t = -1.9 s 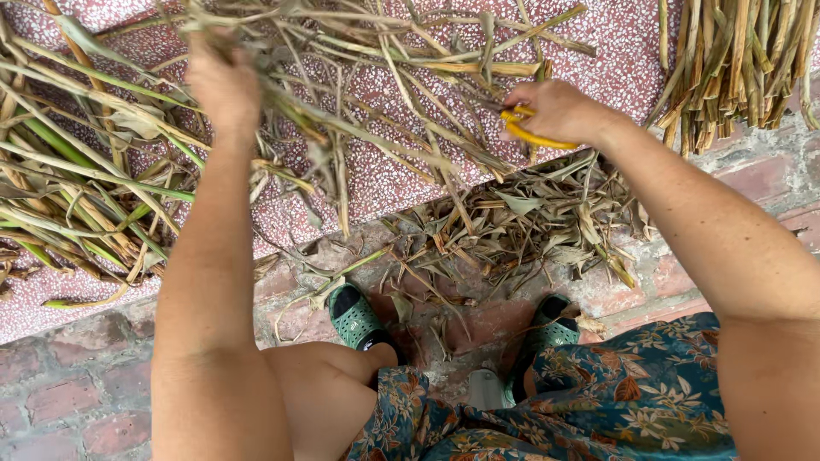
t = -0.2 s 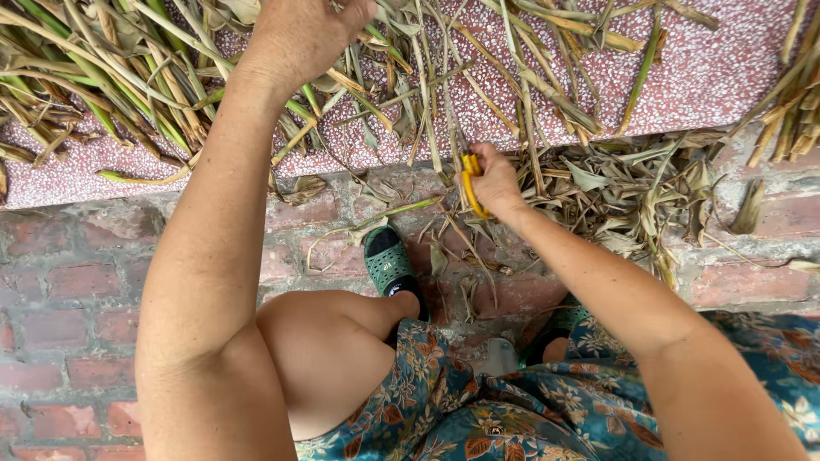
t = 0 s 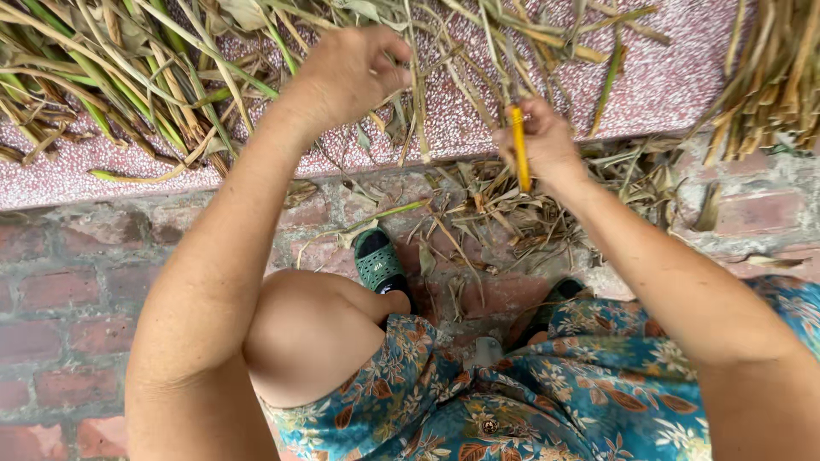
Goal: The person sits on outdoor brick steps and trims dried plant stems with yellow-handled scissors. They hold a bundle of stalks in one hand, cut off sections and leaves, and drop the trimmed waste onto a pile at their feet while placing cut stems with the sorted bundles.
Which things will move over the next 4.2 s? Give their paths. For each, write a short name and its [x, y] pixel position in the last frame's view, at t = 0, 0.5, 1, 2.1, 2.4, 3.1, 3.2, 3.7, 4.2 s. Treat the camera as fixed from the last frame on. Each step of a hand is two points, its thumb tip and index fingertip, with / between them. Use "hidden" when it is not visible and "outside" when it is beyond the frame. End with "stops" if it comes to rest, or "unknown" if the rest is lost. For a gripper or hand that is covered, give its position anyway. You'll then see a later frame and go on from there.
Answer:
yellow-handled scissors: [518, 134] [590, 172] [592, 164] [655, 225] [647, 243] [571, 247] [579, 239] [622, 221] [642, 211]
handful of dried plant stems: hidden [530, 120] [386, 30] [483, 169] [459, 87] [503, 88] [507, 100] [443, 98] [412, 213]
left hand: [406, 77]/[404, 60] [537, 91]/[525, 96] outside [452, 186]/[488, 186] [455, 41]/[477, 11] [483, 72]/[491, 58] [504, 97]/[513, 85] [449, 64]/[459, 53] [440, 204]/[421, 206]
right hand: [495, 136]/[505, 111] [556, 184]/[580, 146] [571, 161]/[575, 139] [665, 217]/[631, 197] [646, 232]/[620, 216] [588, 235]/[539, 228] [608, 222]/[552, 219] [659, 202]/[598, 203] [679, 191]/[622, 189]

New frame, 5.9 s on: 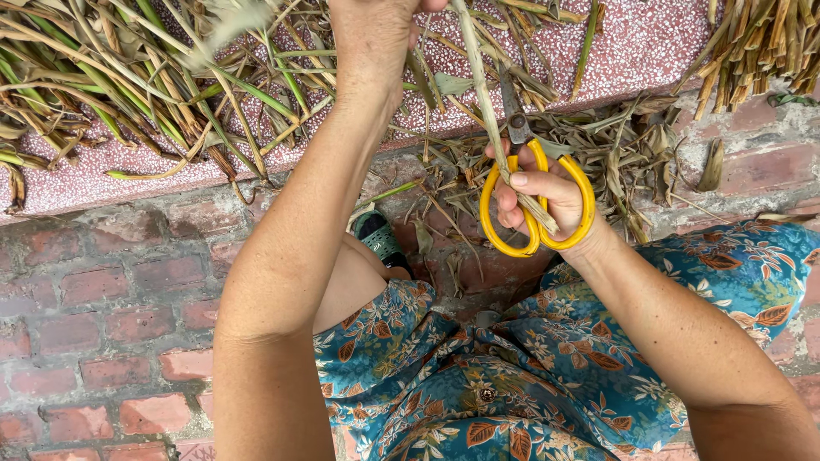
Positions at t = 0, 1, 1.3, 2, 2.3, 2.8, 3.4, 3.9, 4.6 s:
yellow-handled scissors: [528, 166] [555, 162] [573, 157] [569, 152] [577, 153] [618, 166] [611, 126] [531, 135] [583, 47]
handful of dried plant stems: [413, 54] [411, 20] [427, 34] [433, 64] [446, 106] [457, 111] [358, 31] [351, 33] [344, 30]
left hand: outside outside outside [435, 79]/[491, 13] [450, 123]/[506, 89] [469, 117]/[513, 105] outside outside outside
right hand: [517, 178]/[491, 154] [547, 155]/[530, 137] [573, 145]/[545, 142] [556, 150]/[541, 136] [574, 147]/[547, 134] [632, 150]/[589, 155] [581, 129]/[594, 115] [522, 149]/[533, 117] [548, 55]/[556, 29]

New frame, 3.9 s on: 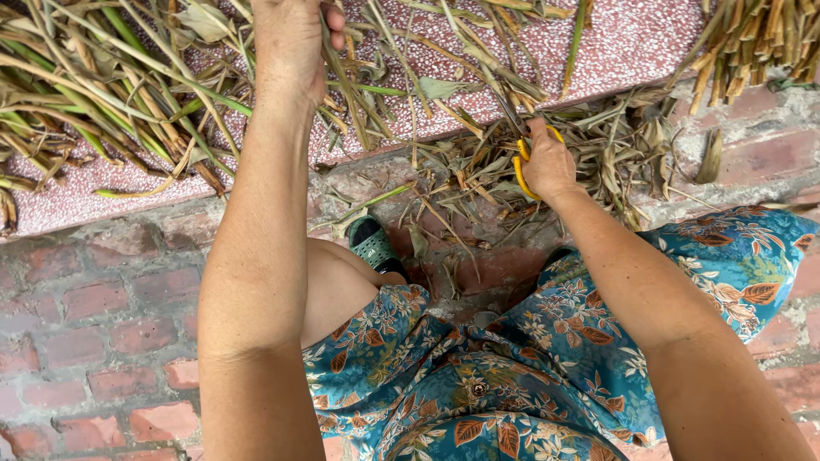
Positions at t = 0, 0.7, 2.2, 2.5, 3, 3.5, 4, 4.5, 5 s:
yellow-handled scissors: [528, 143] [579, 69] [507, 31] [507, 117] [569, 169] [633, 192] [652, 191] [533, 225] [584, 215]
handful of dried plant stems: [333, 58] [326, 53] [200, 8] [262, 37] [372, 90] [417, 104] [397, 71] [359, 40] [457, 87]
left hand: outside outside/[358, 6] outside outside [409, 59]/[425, 56] [463, 92]/[479, 81] [428, 40]/[442, 36] outside [473, 46]/[487, 26]
right hand: [518, 159]/[530, 126] [542, 77]/[550, 49] [475, 30]/[494, 25] [525, 101]/[475, 113] [616, 142]/[539, 149] [673, 182]/[607, 175] [685, 179]/[624, 170] [521, 224]/[515, 197] [605, 204]/[560, 193]

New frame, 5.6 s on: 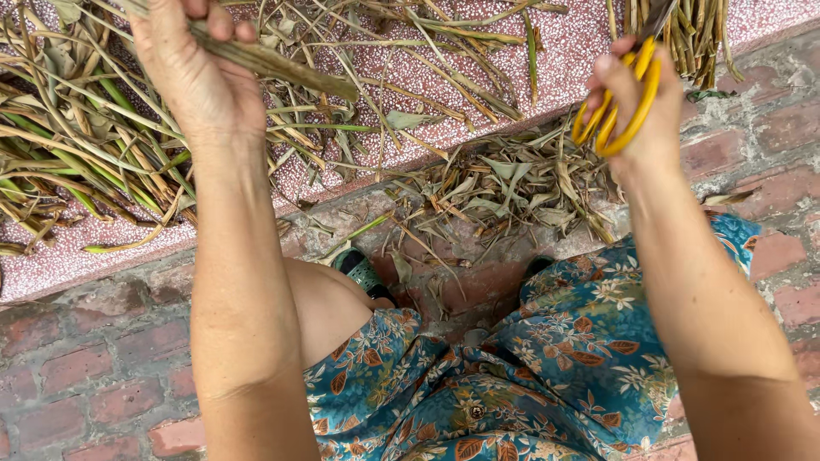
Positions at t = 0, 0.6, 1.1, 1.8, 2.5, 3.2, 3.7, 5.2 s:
yellow-handled scissors: [625, 77] [495, 4] [468, 4] outside [570, 102] [536, 158] [512, 175] [442, 167]
handful of dried plant stems: [231, 51] [165, 11] [194, 4] [399, 44] [399, 34] [448, 82] [310, 72] [225, 120]
left hand: outside/[181, 10] outside outside [432, 20]/[432, 26] outside [471, 48]/[465, 49] [316, 10]/[331, 15] [256, 117]/[262, 127]
right hand: [603, 66]/[619, 56] [487, 19]/outside [461, 12]/outside outside [544, 102]/[548, 84] [541, 136]/[515, 152] [502, 157]/[490, 172] [431, 144]/[414, 171]

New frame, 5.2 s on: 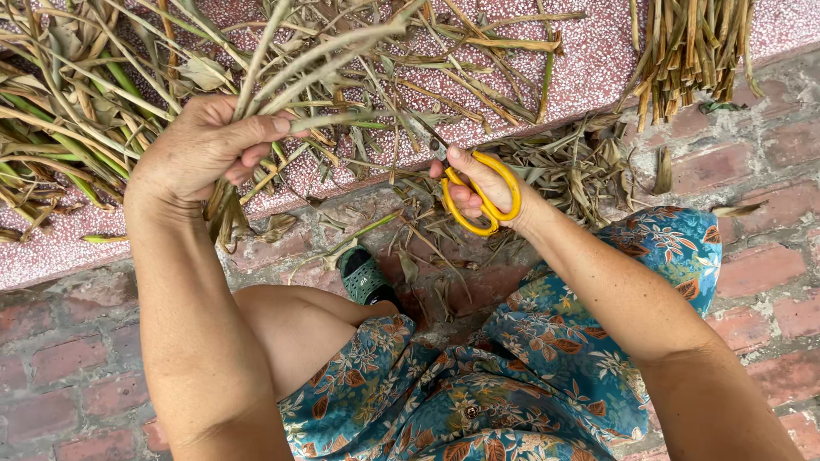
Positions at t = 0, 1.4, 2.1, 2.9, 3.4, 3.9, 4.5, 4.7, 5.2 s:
yellow-handled scissors: [464, 175] [535, 171] [504, 124] [640, 104] [605, 168] [620, 191] [546, 208] [562, 201] [601, 163]
handful of dried plant stems: [250, 122] outside [419, 61] [453, 108] [424, 112] [402, 91] [430, 95] [439, 106] [329, 82]
left hand: [283, 120]/[288, 130] outside [456, 35]/[463, 20] [488, 129]/[483, 124] [460, 131]/[457, 121] [427, 24]/[430, 24] [428, 30]/[431, 26] [454, 44]/[458, 43] [328, 5]/[329, 21]
right hand: [454, 152]/[434, 178] [510, 175]/[531, 152] [477, 145]/[490, 107] [625, 93]/[632, 77] [620, 164]/[568, 155] [633, 178]/[589, 175] [552, 196]/[519, 195] [579, 180]/[537, 190] [636, 136]/[583, 148]

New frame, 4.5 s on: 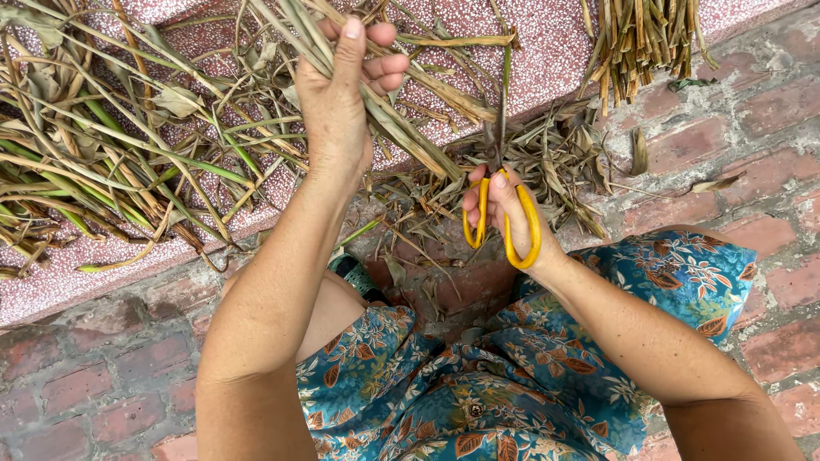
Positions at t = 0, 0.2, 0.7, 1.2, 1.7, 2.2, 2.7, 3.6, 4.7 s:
yellow-handled scissors: [500, 190] [515, 181] [546, 140] [551, 102] [547, 85] [504, 136] [545, 156] [560, 162] [611, 136]
handful of dried plant stems: [365, 90] [374, 99] [282, 91] [341, 88] [361, 69] [352, 54] [386, 89] [358, 94] [321, 81]
left hand: [350, 27]/[357, 25] [376, 38]/[384, 38] [271, 17]/[275, 33] [356, 70]/[354, 76] [378, 75]/[372, 84] [389, 60]/[392, 52] [433, 87]/[437, 100] [397, 85]/[422, 82] [325, 26]/[344, 46]
right hand: [500, 177]/[475, 181] [525, 159]/[491, 174] [573, 110]/[530, 128] [574, 73]/[535, 92] [564, 57]/[530, 79] [492, 128]/[484, 128] [534, 146]/[522, 151] [544, 164]/[531, 150] [634, 119]/[589, 127]

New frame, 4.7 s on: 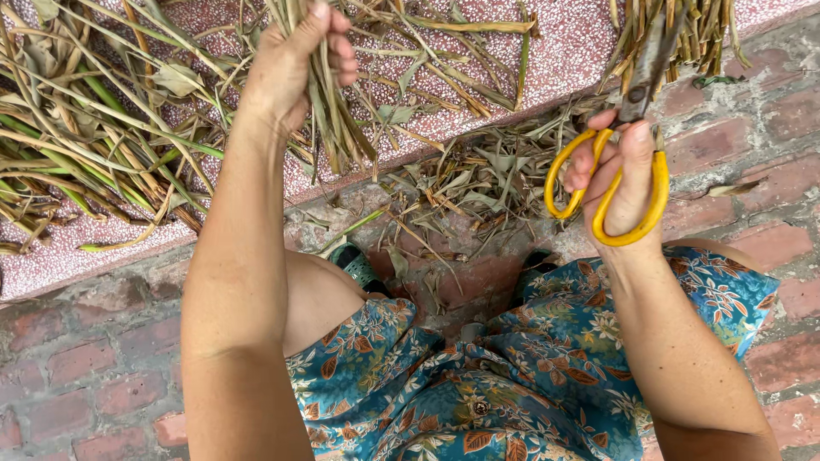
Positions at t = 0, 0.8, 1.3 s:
yellow-handled scissors: [623, 143] [609, 66] [570, 87]
handful of dried plant stems: [320, 70] [356, 14] outside
left hand: [324, 12]/[344, 34] outside outside
right hand: [649, 127]/[600, 132] [638, 32]/[591, 57] [568, 70]/[543, 76]

